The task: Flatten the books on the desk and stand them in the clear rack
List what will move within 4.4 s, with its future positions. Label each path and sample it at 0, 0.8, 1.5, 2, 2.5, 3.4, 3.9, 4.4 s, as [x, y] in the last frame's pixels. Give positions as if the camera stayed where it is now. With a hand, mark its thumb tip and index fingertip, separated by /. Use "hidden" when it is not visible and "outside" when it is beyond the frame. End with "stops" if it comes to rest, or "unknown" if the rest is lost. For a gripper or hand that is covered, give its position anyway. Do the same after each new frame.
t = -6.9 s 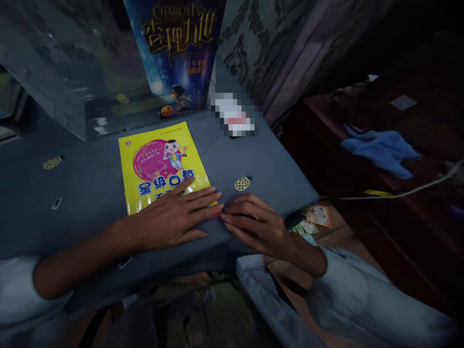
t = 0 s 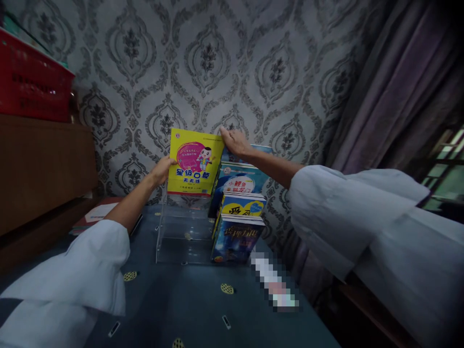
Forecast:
reddish-brown picture puzzle book: [98, 213] [98, 213] [98, 213] [98, 213] [108, 216] [97, 297] outside outside
left hand: [178, 164]/[182, 157] [179, 165]/[182, 160] [181, 162]/[182, 158] [140, 186]/[137, 188] [120, 235]/[118, 217] [95, 319]/[112, 300] outside outside
right hand: [219, 127]/[217, 139] [223, 136]/[229, 145] [221, 133]/[222, 142] [213, 243]/[202, 238] [194, 333]/[184, 333] [198, 327]/[190, 339] [199, 326]/[190, 333] [208, 316]/[201, 320]

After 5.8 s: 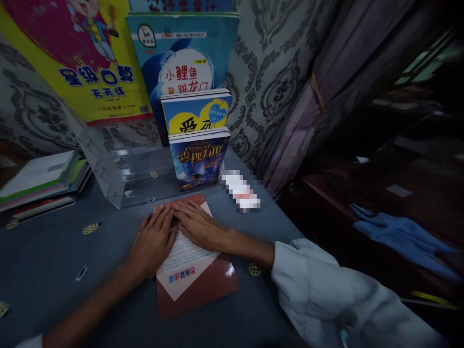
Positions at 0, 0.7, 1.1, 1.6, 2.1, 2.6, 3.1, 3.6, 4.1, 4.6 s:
left hand: [175, 227]/[176, 210] [173, 227]/[174, 210] [174, 227]/[174, 209] [174, 227]/[172, 209] [187, 222]/[187, 205] [197, 218]/[201, 202] [200, 219]/[204, 203] stops
right hand: [180, 225]/[171, 213] [195, 220]/[190, 203] [196, 219]/[190, 203] [197, 219]/[192, 203] [196, 219]/[191, 202] [211, 196]/[203, 185] [210, 195]/[204, 188] [211, 195]/[204, 186] [209, 195]/[201, 189] [207, 197]/[199, 192]

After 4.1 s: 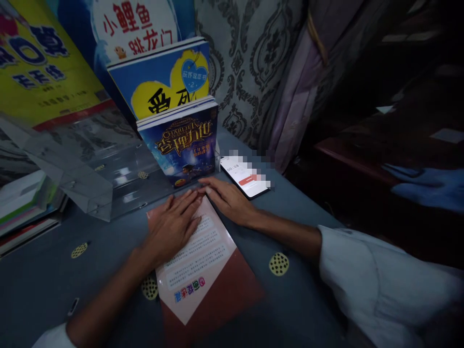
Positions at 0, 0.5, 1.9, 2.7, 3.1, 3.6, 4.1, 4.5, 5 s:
left hand: [199, 217]/[203, 199] [200, 218]/[205, 198] [210, 229]/[213, 207] [220, 248]/[224, 226] [230, 266]/[233, 240] [251, 332]/[239, 242] [238, 294]/[230, 229] [236, 286]/[235, 240] [232, 281]/[247, 265]
right hand: [205, 188]/[195, 182] [204, 190]/[195, 186] [213, 200]/[198, 196] [217, 201]/[205, 202] [218, 204]/[204, 205] [218, 206]/[203, 207] [217, 207]/[203, 208] [218, 208]/[204, 208] [217, 214]/[203, 215]

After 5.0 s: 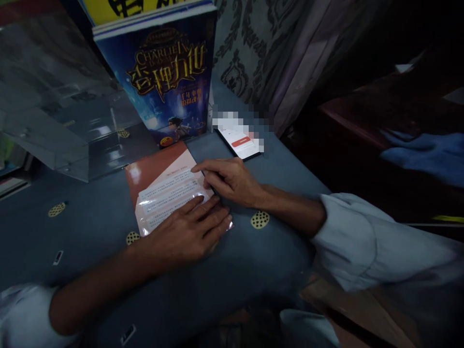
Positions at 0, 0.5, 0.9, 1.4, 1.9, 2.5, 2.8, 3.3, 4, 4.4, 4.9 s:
left hand: [215, 234]/[231, 221] [221, 251]/[233, 221] [205, 282]/[215, 238] [154, 303]/[167, 266] [135, 272]/[151, 242] [132, 184]/[139, 169] [132, 186]/[138, 169] [142, 182]/[148, 166] [215, 249]/[227, 210] [214, 246]/[229, 219] [201, 239]/[206, 211]
right hand: [206, 173]/[190, 175] [205, 173]/[190, 175] [209, 203]/[195, 187] [209, 230]/[197, 224] [166, 275]/[150, 260] [145, 232]/[131, 217] [169, 177]/[158, 165] [182, 164]/[174, 151] [187, 161]/[174, 151] [190, 169]/[178, 160] [217, 219]/[196, 205]

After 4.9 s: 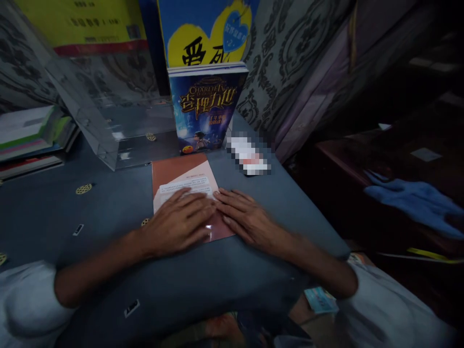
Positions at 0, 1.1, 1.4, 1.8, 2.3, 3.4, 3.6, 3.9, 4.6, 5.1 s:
reddish-brown picture puzzle book: [191, 199] [183, 287] [180, 180] [181, 159] [193, 204] stops
left hand: [210, 232]/[216, 211] [126, 329]/[160, 261] [98, 158]/[150, 178] [120, 127]/[151, 131] [157, 183]/[156, 189] [163, 182]/[165, 175] [164, 182]/[165, 176] [164, 182]/[166, 173] [192, 187]/[196, 163] [206, 186]/[211, 166]
right hand: [224, 218]/[208, 204] [262, 292]/[235, 276] [222, 178]/[216, 182] [213, 158]/[214, 169] [211, 181]/[223, 194] [164, 182]/[159, 167] [176, 178]/[171, 165] [201, 167]/[192, 159] [206, 152]/[196, 151] [208, 150]/[196, 151]

